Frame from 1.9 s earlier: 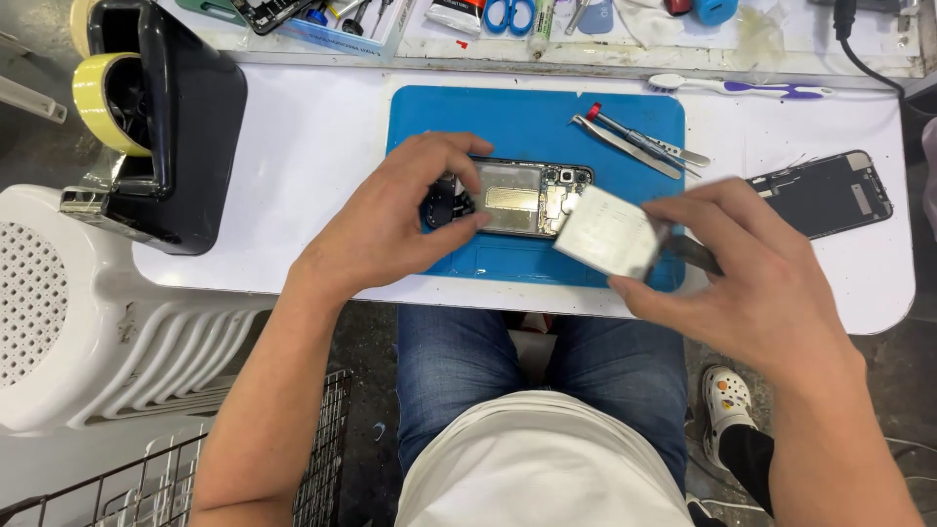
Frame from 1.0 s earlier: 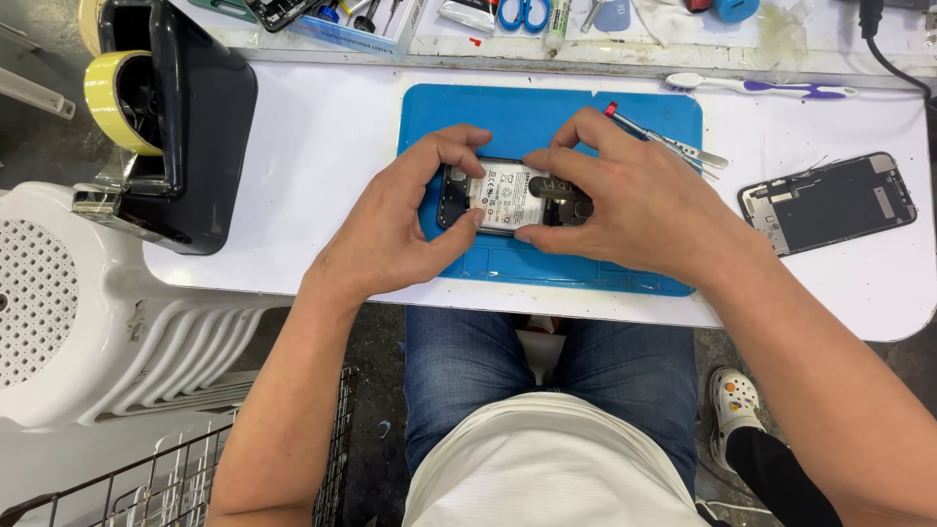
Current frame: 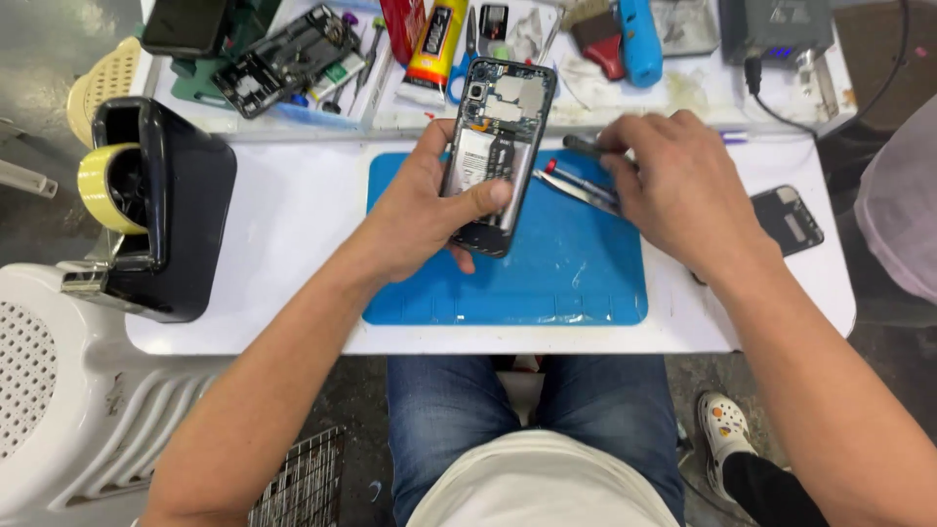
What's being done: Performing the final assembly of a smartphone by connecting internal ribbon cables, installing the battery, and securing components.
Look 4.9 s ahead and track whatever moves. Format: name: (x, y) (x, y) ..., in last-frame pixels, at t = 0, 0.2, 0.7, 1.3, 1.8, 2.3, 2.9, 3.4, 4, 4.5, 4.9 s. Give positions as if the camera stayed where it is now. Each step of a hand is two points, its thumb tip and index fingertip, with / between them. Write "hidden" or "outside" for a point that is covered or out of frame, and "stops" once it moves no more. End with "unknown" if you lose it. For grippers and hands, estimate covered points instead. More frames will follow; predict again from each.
opened black smartphone: (495, 155) (524, 109) (553, 112) (554, 118) (558, 121) (562, 126) (567, 131) stops
silver phone battery: (485, 176) (514, 138) (531, 149) (534, 153) (538, 157) (542, 161) (544, 165) stops
left hand: (510, 187)/(488, 136) (538, 132)/(513, 91) (554, 152)/(523, 101) (558, 158)/(526, 107) (561, 159)/(530, 110) (564, 163)/(534, 115) stops
right hand: (612, 159)/(609, 149) (628, 78)/(604, 67) (579, 124)/(578, 102) (581, 120)/(580, 106) (585, 123)/(584, 111) (587, 131)/(574, 91) (576, 133)/(566, 99) (581, 132)/(567, 102) (577, 134)/(567, 102) (582, 131)/(566, 99) (577, 136)/(567, 98)

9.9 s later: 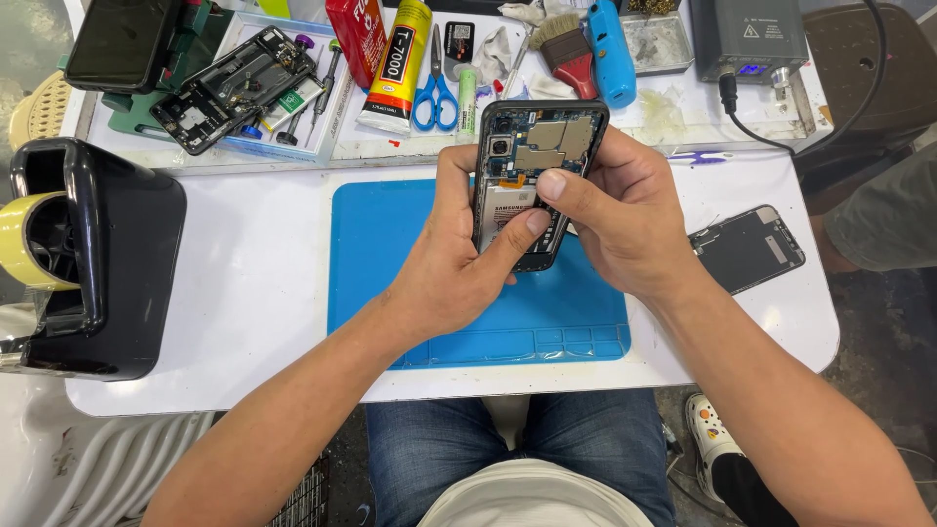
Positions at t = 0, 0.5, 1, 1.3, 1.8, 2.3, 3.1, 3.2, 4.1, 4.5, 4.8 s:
opened black smartphone: (534, 183) (535, 184) (536, 185) (542, 176) (537, 178) (535, 173) (549, 168) (555, 165) (567, 92) (537, 116) (550, 128)
silver phone battery: (518, 215) (521, 216) (518, 216) (520, 207) (518, 210) (516, 206) (534, 200) (539, 198) (550, 126) (528, 147) (541, 160)
left hand: (541, 218)/(508, 166) (542, 215)/(511, 166) (542, 217)/(513, 162) (536, 209)/(523, 168) (529, 203)/(523, 167) (520, 212)/(510, 157) outside outside outside (536, 132)/(534, 85) (545, 140)/(547, 92)
right hand: (548, 182)/(535, 145) (551, 180)/(535, 142) (554, 178)/(537, 141) (555, 167)/(541, 126) (551, 167)/(537, 125) (550, 166)/(536, 123) (560, 153)/(553, 122) (567, 150)/(559, 118) (584, 73)/(577, 46) (548, 103)/(540, 86) (564, 93)/(552, 88)

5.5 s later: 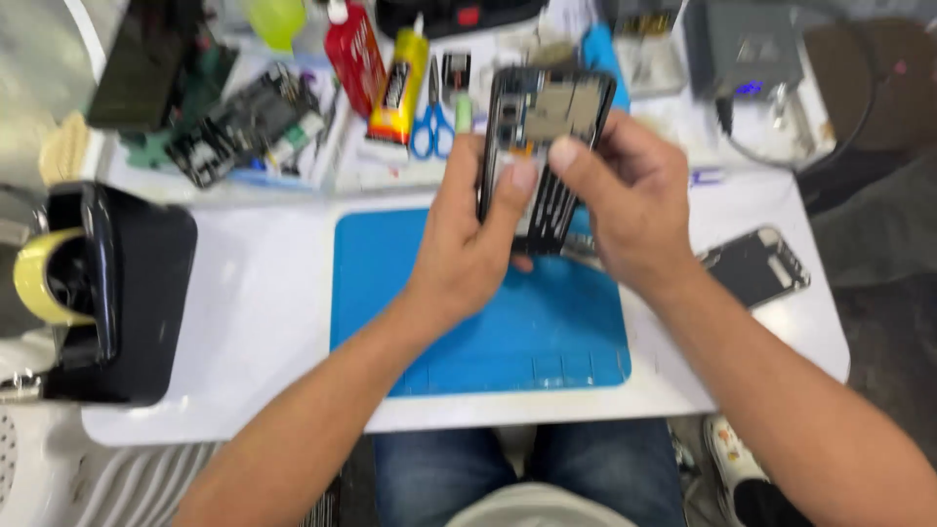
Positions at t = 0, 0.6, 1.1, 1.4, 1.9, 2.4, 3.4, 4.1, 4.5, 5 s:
opened black smartphone: (542, 161) (540, 160) (561, 162) (563, 164) stops
silver phone battery: (530, 195) (529, 194) (545, 198) (546, 199) (550, 202) stops
left hand: (526, 170)/(523, 149) (519, 173)/(523, 142) (537, 188)/(539, 165) (539, 191)/(538, 161) (543, 195)/(541, 163) (543, 197)/(542, 167) (542, 194)/(541, 159) (542, 195)/(542, 165) stops
right hand: (563, 150)/(554, 129) (561, 153)/(548, 144) (557, 167)/(556, 135) (555, 166)/(555, 145) (557, 167)/(557, 146) (557, 168)/(557, 149) (550, 165)/(553, 143) (551, 168)/(550, 141) stops

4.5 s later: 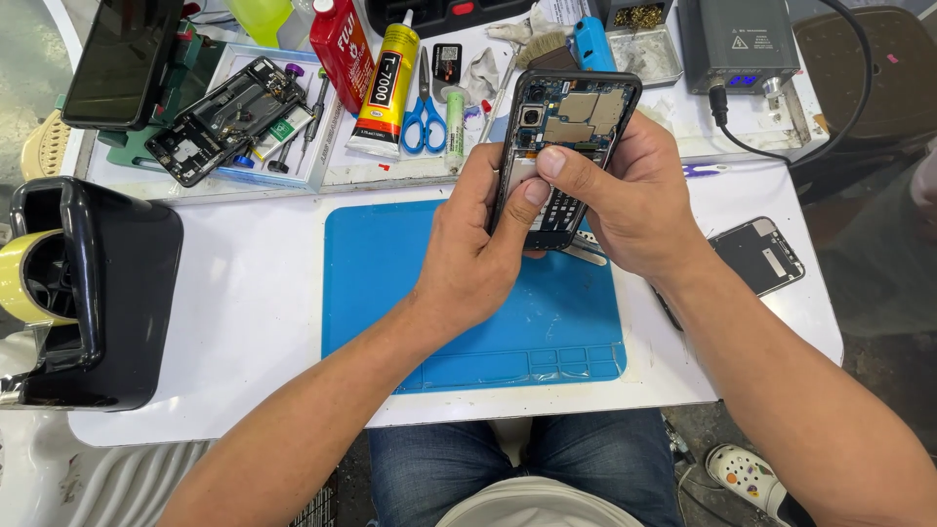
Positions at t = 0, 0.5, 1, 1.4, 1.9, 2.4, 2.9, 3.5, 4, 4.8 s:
opened black smartphone: (561, 160) (561, 160) (553, 161) (557, 164) (565, 164) (555, 164) (560, 166) (558, 160) (539, 175) (517, 179)
silver phone battery: (546, 195) (546, 195) (539, 200) (539, 202) (544, 201) (538, 202) (540, 205) (536, 200) (523, 210) (504, 217)
left hand: (537, 186)/(538, 161) (535, 185)/(538, 155) (518, 173)/(532, 166) (518, 175)/(534, 155) (527, 175)/(533, 176) (518, 170)/(532, 165) (524, 175)/(539, 175) (512, 166)/(541, 172) (521, 151)/(538, 137) (504, 157)/(518, 131)
right hand: (546, 157)/(544, 124) (545, 163)/(544, 128) (551, 164)/(538, 123) (548, 163)/(543, 131) (550, 160)/(553, 138) (548, 163)/(542, 129) (549, 157)/(551, 136) (561, 157)/(543, 119) (548, 155)/(531, 120) (534, 157)/(517, 117)

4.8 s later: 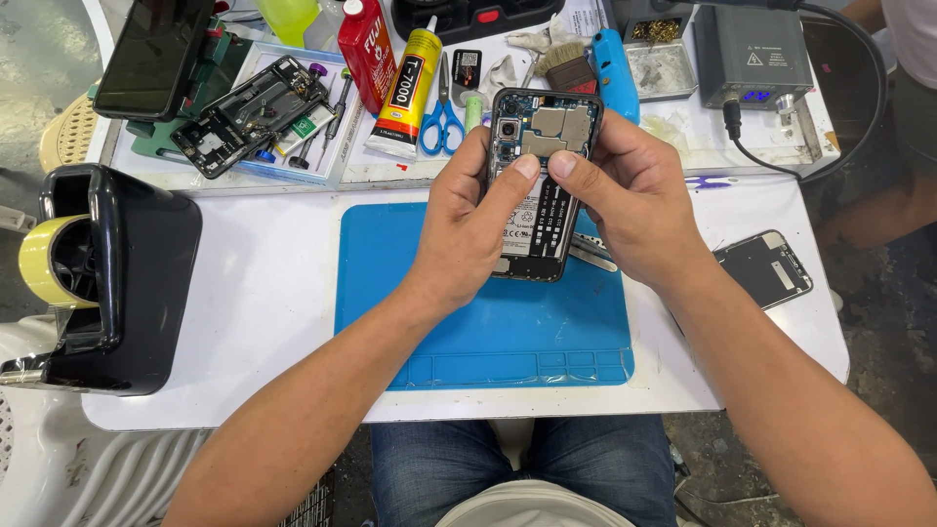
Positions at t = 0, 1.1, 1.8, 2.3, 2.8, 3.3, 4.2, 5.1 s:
opened black smartphone: (537, 183) (498, 173) (544, 313) (540, 320) stops
silver phone battery: (529, 218) (483, 203) (540, 315) (529, 327) stops
blue electric rotary tool: (615, 75) (615, 75) (615, 75) (615, 75) (615, 75) (615, 75) (625, 57) (725, 415)
left hand: (528, 161)/(541, 136) (520, 151)/(512, 146) (568, 370)/(581, 261) (569, 306)/(567, 303) (568, 317)/(570, 314) (570, 314)/(570, 308) (524, 381)/(508, 295) (500, 385)/(442, 293)
right hand: (557, 162)/(541, 123) (722, 77)/(709, 81) (749, 271)/(736, 251) (665, 360)/(650, 350) (683, 363)/(664, 356) (678, 368)/(659, 360) (615, 77)/(643, 73) (700, 406)/(681, 360)

